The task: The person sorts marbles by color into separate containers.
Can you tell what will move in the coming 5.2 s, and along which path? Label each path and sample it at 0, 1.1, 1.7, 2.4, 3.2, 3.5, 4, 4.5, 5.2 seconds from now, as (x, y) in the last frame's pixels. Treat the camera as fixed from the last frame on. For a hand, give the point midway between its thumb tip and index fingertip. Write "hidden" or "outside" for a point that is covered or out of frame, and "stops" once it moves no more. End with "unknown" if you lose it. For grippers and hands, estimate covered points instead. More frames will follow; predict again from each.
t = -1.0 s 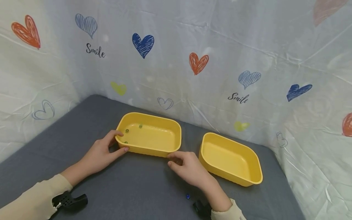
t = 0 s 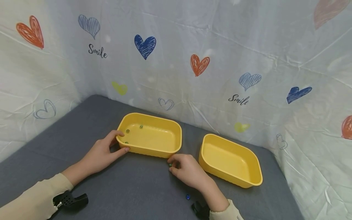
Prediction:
green glass marble: (171, 164) (171, 165) (171, 160) (173, 141) (169, 138) (164, 148) (164, 148) (164, 148) hidden
left hand: (125, 143) (125, 142) (125, 143) (125, 143) (125, 143) (125, 143) (125, 143) (124, 141) (109, 128)
right hand: (167, 167) (168, 167) (168, 162) (169, 144) (166, 138) (167, 139) (168, 139) (170, 140) (190, 156)

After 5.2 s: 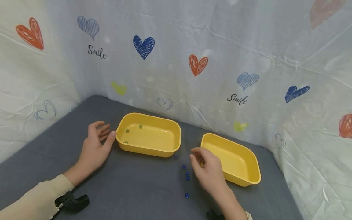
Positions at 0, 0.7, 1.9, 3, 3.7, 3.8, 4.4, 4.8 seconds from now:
blue glass marble: (186, 196) (186, 196) (187, 196) (191, 188) (213, 163) (216, 160) (218, 155) (219, 156)
left hand: (108, 128) (135, 156) (188, 198) (192, 190) (213, 165) (216, 162) (219, 156) (219, 156)
right hand: (189, 155) (241, 163) (252, 165) stops

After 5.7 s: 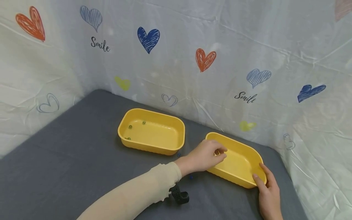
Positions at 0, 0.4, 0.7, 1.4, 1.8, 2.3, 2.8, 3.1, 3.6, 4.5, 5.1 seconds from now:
left hand: (226, 154) (221, 151) (209, 155) (184, 162) (183, 161) (180, 163) (178, 165) (179, 167) (184, 167) (212, 154) (220, 147)

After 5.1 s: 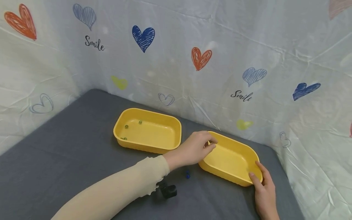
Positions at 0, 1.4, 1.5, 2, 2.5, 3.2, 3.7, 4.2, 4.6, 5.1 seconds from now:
left hand: (216, 145) (217, 153) (217, 153) (218, 152) (212, 152) (195, 163) (188, 167) stops

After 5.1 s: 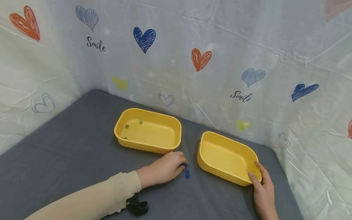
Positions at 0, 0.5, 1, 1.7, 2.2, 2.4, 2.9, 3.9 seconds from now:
blue glass marble: (184, 164) (189, 163) (208, 164) (221, 155) hidden hidden hidden hidden
left hand: (186, 167) (190, 166) (209, 165) (222, 157) (221, 153) (220, 153) unknown

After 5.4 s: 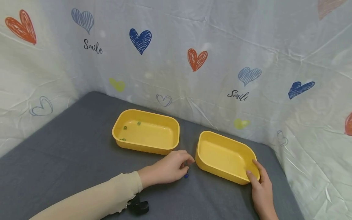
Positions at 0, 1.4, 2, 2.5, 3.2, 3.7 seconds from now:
blue glass marble: hidden (186, 170) (198, 164) (209, 158) (218, 153) (216, 152)
left hand: (191, 165) (187, 172) (198, 166) (210, 159) (218, 154) (217, 153)

